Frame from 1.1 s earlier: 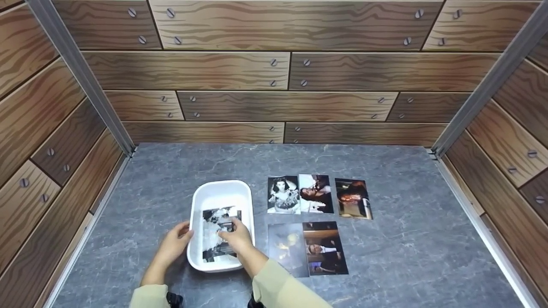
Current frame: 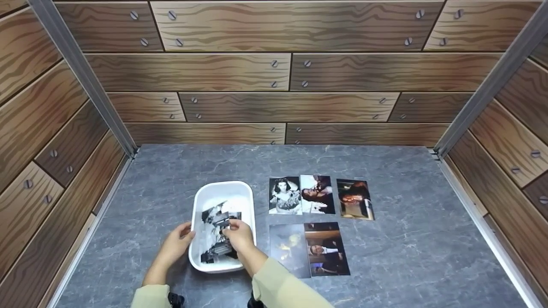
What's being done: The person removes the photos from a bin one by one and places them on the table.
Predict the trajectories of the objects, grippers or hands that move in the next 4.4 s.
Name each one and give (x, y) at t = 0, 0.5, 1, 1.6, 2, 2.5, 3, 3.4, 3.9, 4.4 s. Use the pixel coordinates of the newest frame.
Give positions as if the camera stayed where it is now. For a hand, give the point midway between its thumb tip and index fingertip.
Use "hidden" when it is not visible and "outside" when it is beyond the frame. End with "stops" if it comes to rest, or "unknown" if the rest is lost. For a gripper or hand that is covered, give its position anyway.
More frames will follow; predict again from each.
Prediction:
black-and-white group scene photo: (216, 233) (265, 193) (354, 218) (365, 237) (371, 249) stops
right hand: (236, 226) (284, 197) (370, 221) unknown

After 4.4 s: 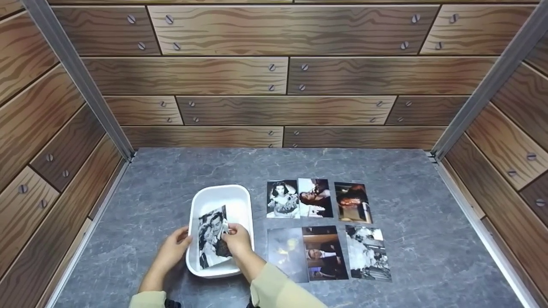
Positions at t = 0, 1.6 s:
black-and-white photo of a couple: (214, 237) (408, 240)
right hand: (233, 231) (421, 242)

